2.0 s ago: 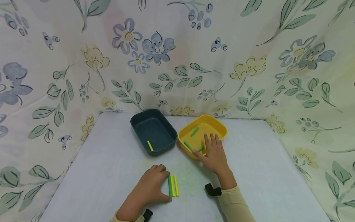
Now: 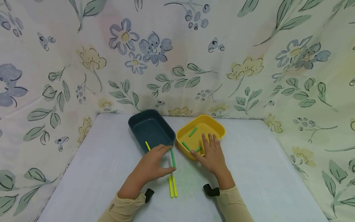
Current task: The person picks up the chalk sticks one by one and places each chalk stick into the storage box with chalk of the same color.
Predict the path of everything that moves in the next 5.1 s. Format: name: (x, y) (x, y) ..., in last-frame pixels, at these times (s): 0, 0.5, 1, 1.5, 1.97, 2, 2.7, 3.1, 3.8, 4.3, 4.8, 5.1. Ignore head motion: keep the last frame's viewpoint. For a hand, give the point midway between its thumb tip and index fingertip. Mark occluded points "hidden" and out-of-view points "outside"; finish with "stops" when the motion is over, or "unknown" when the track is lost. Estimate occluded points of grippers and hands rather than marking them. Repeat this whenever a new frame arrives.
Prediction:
green chalk stick: (173, 158) (177, 154) (180, 148) (182, 146) (182, 141) (182, 141) (183, 140) (183, 139) (185, 139) (186, 139) (188, 146) (188, 146)
left hand: (173, 159) (177, 155) (181, 149) (183, 146) (182, 142) (182, 141) (183, 140) (184, 139) (186, 140) (186, 140) (186, 141) (183, 141)

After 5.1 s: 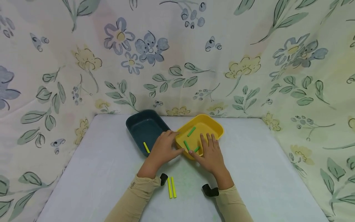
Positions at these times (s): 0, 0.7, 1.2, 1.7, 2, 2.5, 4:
left hand: (181, 142) (161, 139) (149, 138) stops

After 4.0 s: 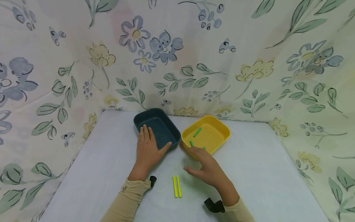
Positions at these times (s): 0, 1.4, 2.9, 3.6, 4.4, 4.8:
yellow chalk stick: (179, 186) (179, 186) (180, 162) (183, 147) (178, 137) (176, 136)
right hand: (185, 160) (176, 189) (179, 164) (182, 147) (176, 138) (174, 137)

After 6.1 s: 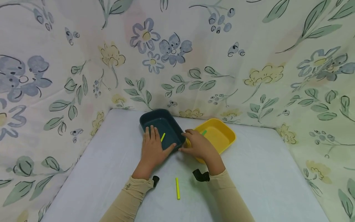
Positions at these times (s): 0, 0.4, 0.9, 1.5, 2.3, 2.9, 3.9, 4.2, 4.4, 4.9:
yellow chalk stick: (177, 188) (177, 188) (177, 188) (177, 188) (177, 188) (176, 189) (171, 188) (167, 186) (165, 185) (166, 179)
right hand: (180, 143) (180, 153) (178, 172) (178, 185) (176, 189) (175, 192) (170, 190) (166, 188) (164, 187) (165, 181)

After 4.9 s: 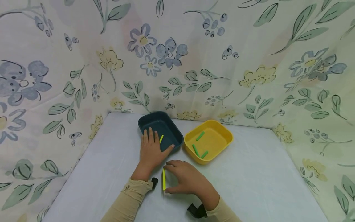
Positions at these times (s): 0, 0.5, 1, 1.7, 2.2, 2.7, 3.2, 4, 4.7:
yellow chalk stick: (164, 179) (166, 173) (170, 164) (180, 145) (180, 141) (179, 140) (179, 140) (166, 143) (166, 143)
right hand: (163, 181) (165, 175) (170, 166) (180, 146) (180, 142) (179, 141) (179, 141) (179, 143) (185, 146)

